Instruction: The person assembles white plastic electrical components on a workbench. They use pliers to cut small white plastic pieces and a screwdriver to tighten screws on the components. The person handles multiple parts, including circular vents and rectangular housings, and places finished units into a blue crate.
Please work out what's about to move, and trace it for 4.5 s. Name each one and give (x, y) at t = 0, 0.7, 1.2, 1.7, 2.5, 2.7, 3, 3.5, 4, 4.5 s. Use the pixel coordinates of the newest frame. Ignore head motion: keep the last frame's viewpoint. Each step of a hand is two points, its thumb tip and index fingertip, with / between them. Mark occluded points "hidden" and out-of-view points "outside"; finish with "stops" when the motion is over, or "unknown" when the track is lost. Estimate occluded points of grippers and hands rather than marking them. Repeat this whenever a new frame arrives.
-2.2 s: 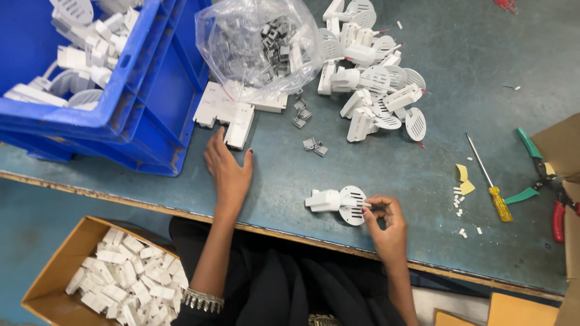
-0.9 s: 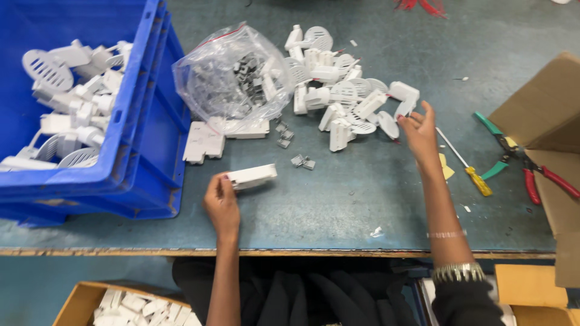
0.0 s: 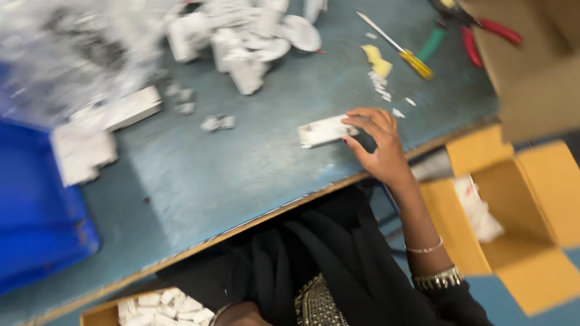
white rectangular driver box: (326, 131) (312, 141) stops
white track adapter with round vent: (252, 63) (252, 63) (223, 73) (216, 86) (230, 158) (229, 146) (230, 150) stops
yellow-handled screwdriver: (399, 48) (399, 48) (399, 48) (399, 48) (399, 48) (399, 48) (399, 48) (399, 48) (399, 48) (373, 47)
left hand: (317, 243)/(327, 209) (314, 232)/(314, 198) (250, 178)/(230, 154) (201, 84)/(174, 78) (188, 166)/(141, 161) (247, 177)/(222, 157) (269, 170)/(265, 158) (265, 165)/(261, 157) (257, 165)/(256, 161) (258, 163)/(255, 162)
right hand: (348, 144)/(346, 125) (320, 115)/(318, 108) (253, 89)/(243, 67) (276, 89)/(264, 76) (277, 168)/(277, 167) (279, 161)/(278, 160) (281, 162)/(278, 158) (273, 154)/(272, 156) (273, 158)/(272, 163) (399, 59)/(402, 52)

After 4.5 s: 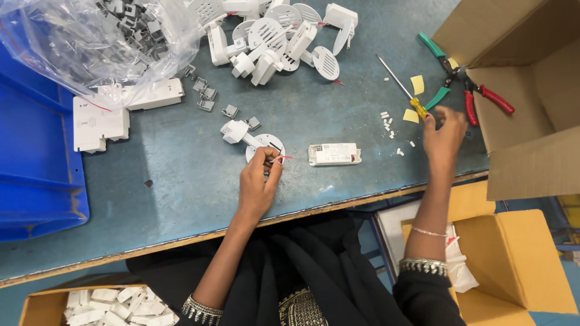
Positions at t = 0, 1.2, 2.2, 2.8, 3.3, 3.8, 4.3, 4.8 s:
white rectangular driver box: (334, 155) (314, 173) (313, 178) stops
white track adapter with round vent: (253, 141) (249, 148) (242, 156) (239, 155) (239, 154) (241, 152) (245, 148) (246, 151)
yellow-handled screwdriver: (410, 96) (357, 181) (363, 165) (347, 161) (340, 161) (334, 163) (333, 164) (337, 171)
left hand: (280, 159)/(277, 158) (285, 167)/(279, 162) (284, 175)/(281, 168) (284, 174)/(280, 167) (283, 174)/(279, 167) (284, 176)/(282, 168) (287, 176)/(284, 171) (289, 178)/(286, 172)
right hand: (430, 114)/(435, 108) (318, 186)/(319, 160) (431, 144)/(390, 174) (409, 143)/(373, 167) (388, 140)/(364, 170) (376, 137)/(360, 169) (376, 137)/(361, 166) (383, 150)/(364, 175)

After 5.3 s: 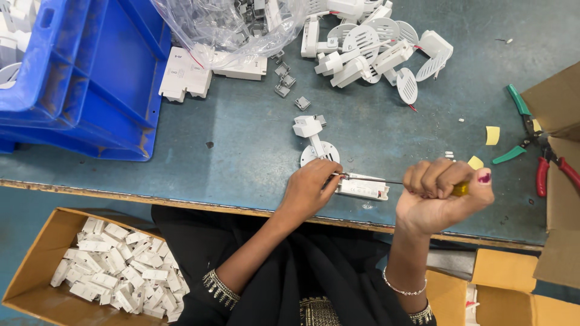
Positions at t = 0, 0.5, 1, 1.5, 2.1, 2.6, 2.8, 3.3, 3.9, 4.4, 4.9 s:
white track adapter with round vent: (314, 141) (316, 140) (316, 141) (320, 138) (316, 139) (319, 136) (317, 141) (316, 138) (310, 142) (309, 145) (308, 153)
yellow-handled screwdriver: (415, 185) (418, 181) (412, 182) (404, 181) (403, 185) (398, 186) (400, 185) (401, 185) (402, 185) (420, 179) (415, 158)
left hand: (339, 177)/(337, 171) (340, 175)/(339, 169) (340, 176)/(339, 170) (342, 178)/(345, 169) (336, 187)/(340, 177) (336, 181)/(337, 178) (341, 187)/(340, 183) (336, 183)/(339, 174) (336, 182)/(337, 176) (340, 182)/(340, 176) (335, 184)/(335, 174)
right hand: (493, 178)/(445, 199) (495, 171)/(446, 193) (490, 174)/(441, 195) (468, 173)/(427, 193) (469, 177)/(426, 198) (463, 180)/(423, 200) (465, 179)/(425, 198) (471, 181)/(427, 200) (471, 182)/(429, 199) (494, 171)/(447, 190) (466, 159)/(460, 158)

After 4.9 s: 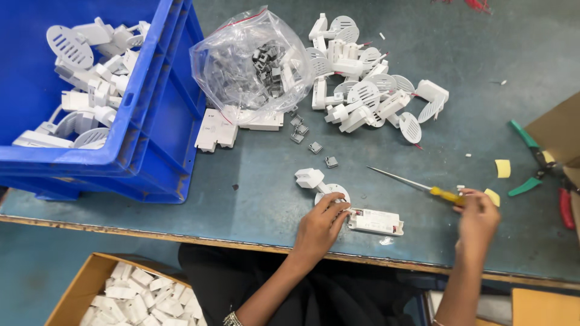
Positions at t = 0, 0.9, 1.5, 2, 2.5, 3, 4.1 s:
small grey terminal cover: (332, 162) (374, 185) (377, 191) (376, 201) (381, 206) (389, 205) (381, 201)
right hand: (476, 187)/(470, 186) (384, 188)/(377, 187) (379, 201)/(379, 183) (375, 212)/(372, 193) (383, 219)/(380, 200) (387, 214)/(393, 197) (386, 211)/(384, 192)

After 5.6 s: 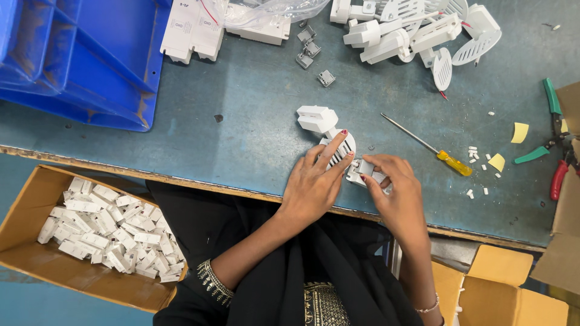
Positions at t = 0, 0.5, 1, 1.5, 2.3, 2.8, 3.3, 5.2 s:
white rectangular driver box: (368, 177) (367, 172) (363, 176) (364, 186) (358, 185) (359, 184) (360, 185) hidden
white track adapter with round vent: (330, 133) (329, 133) (329, 135) (321, 149) (321, 147) (321, 143) (322, 146) hidden
left hand: (340, 176)/(350, 156) (340, 176)/(350, 152) (341, 176)/(351, 156) (353, 192)/(355, 170) (349, 192)/(354, 174) (344, 187)/(352, 173) (349, 192)/(350, 177) unknown
right hand: (363, 178)/(365, 156) (364, 173)/(367, 159) (361, 176)/(363, 163) (355, 196)/(359, 183) (354, 193)/(363, 174) (355, 194)/(362, 172) (355, 194)/(363, 175) (375, 185)/(376, 179)

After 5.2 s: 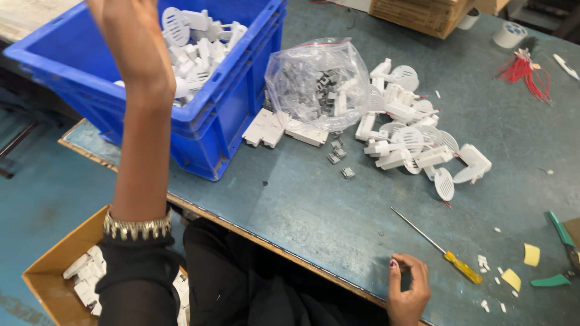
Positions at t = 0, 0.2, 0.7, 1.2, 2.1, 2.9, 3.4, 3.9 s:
white track adapter with round vent: (433, 157) (433, 157) (433, 157) (435, 152) (435, 152) (342, 211) (323, 201) (330, 205)
left hand: outside (235, 84)/(179, 46) (420, 164)/(425, 130) (433, 141)/(433, 137) (447, 157)/(449, 141) (346, 195)/(331, 185) (322, 183)/(305, 169) (360, 225)/(364, 213)
right hand: (394, 263)/(396, 257) (392, 260)/(393, 255) (393, 258)/(395, 256) (400, 255)/(401, 256) (403, 257)/(404, 259) (381, 241)/(380, 234) (363, 229)/(362, 223) (374, 227)/(379, 222)

